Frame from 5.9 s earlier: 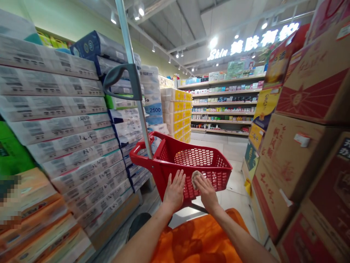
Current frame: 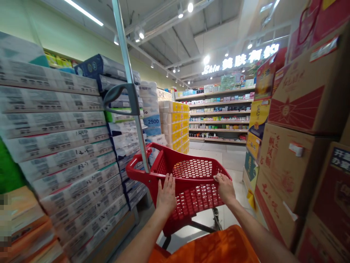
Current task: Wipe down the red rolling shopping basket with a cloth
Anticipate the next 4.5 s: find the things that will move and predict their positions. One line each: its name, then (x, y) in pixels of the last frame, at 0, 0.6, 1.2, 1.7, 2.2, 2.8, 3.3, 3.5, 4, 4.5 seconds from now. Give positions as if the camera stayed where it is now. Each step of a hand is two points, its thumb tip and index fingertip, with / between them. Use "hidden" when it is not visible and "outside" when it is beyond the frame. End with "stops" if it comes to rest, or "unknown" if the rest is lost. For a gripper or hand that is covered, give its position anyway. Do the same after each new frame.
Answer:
small white cloth: (217, 178) (193, 178) (166, 176) (155, 175) (167, 177) (178, 178) (196, 179) (222, 177) (221, 177) (201, 178)
left hand: (173, 196)/(174, 177) (163, 193)/(162, 174) (154, 192)/(156, 175) (143, 187)/(144, 172) (145, 190)/(144, 173) (165, 193)/(166, 176) (172, 196)/(173, 179) (174, 195)/(175, 178) stops
right hand: (217, 180)/(212, 176) (195, 181)/(189, 176) (173, 181)/(165, 175) (163, 180)/(155, 174) (174, 184)/(165, 176) (186, 186)/(176, 178) (203, 185)/(194, 177) (224, 182)/(218, 176) (224, 182)/(218, 176) (205, 183)/(198, 176)

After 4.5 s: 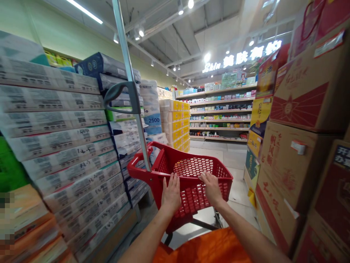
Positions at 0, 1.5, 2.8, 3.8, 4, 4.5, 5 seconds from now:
small white cloth: (202, 177) (145, 168) (144, 177) (181, 178) (188, 194) (203, 196) (217, 193)
left hand: (179, 194)/(179, 177) (137, 189)/(139, 171) (132, 202)/(134, 183) (169, 207)/(172, 188) (179, 208)/(181, 188) (192, 207)/(193, 189) (202, 207)/(203, 189)
right hand: (207, 182)/(200, 175) (148, 174)/(140, 168) (150, 191)/(140, 189) (186, 190)/(177, 185) (189, 200)/(182, 197) (209, 202)/(199, 197) (223, 201)/(213, 195)

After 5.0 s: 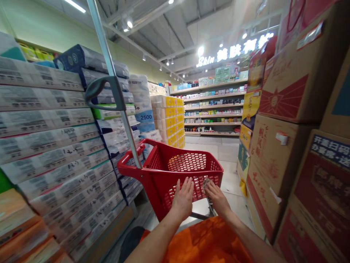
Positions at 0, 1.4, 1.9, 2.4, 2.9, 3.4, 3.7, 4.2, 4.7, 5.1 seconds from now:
small white cloth: (207, 186) (181, 188) (159, 185) (139, 183) (141, 168) (165, 171) (146, 170) (148, 167) (142, 121) (152, 147)
left hand: (192, 199)/(194, 182) (166, 201)/(168, 183) (148, 204)/(150, 186) (134, 208)/(138, 188) (133, 193)/(134, 174) (142, 186)/(141, 168) (134, 180)/(132, 167) (143, 183)/(143, 169) (140, 178)/(143, 166) (139, 177)/(143, 165)
right hand: (213, 193)/(203, 187) (186, 194)/(176, 189) (168, 192)/(156, 188) (147, 192)/(136, 189) (147, 177)/(137, 172) (170, 176)/(162, 171) (151, 178)/(143, 172) (148, 176)/(143, 169) (141, 137)/(132, 132) (152, 160)/(145, 156)

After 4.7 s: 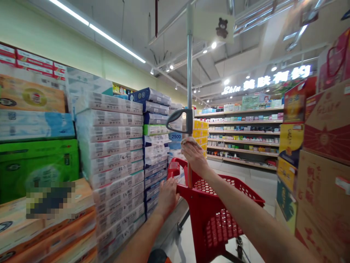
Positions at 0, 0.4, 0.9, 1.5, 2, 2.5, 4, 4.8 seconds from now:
red shopping cart with flag pole: (211, 207) (213, 201) (217, 198) (217, 196) (218, 200) (209, 199) stops
small white cloth: (188, 142) (190, 165) (200, 181) (227, 188) (229, 192) (232, 195) (196, 184) (199, 183)
left hand: (177, 192)/(179, 181) (175, 191)/(178, 180) (186, 192)/(188, 184) (213, 190)/(209, 180) (227, 197)/(220, 188) (228, 197)/(230, 193) (193, 188)/(194, 181) (195, 185)/(196, 179)
right hand: (185, 155)/(179, 150) (190, 178)/(184, 172) (202, 195)/(194, 186) (232, 195)/(225, 180) (232, 195)/(227, 184) unknown

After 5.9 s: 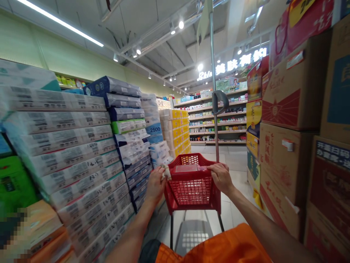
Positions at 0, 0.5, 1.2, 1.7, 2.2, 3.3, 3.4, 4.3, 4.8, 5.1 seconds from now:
small white cloth: (166, 172) (177, 170) (186, 169) (211, 166) (211, 159) (196, 162) (206, 163) (200, 159) (204, 158) (190, 161)
left hand: (166, 176)/(166, 169) (177, 174)/(178, 167) (182, 183)/(178, 165) (176, 176)/(174, 167) (180, 175)/(178, 166) (185, 175)/(182, 166) (185, 176)/(183, 166) (176, 178)/(173, 168) (178, 179)/(175, 168) (181, 180)/(178, 168)
right hand: (212, 170)/(205, 169) (214, 172)/(206, 168) (186, 174)/(184, 169) (214, 171)/(208, 165) (217, 157)/(215, 150) (202, 171)/(194, 165) (208, 167)/(201, 163) (203, 169)/(196, 161) (205, 167)/(199, 160) (196, 170)/(189, 164)

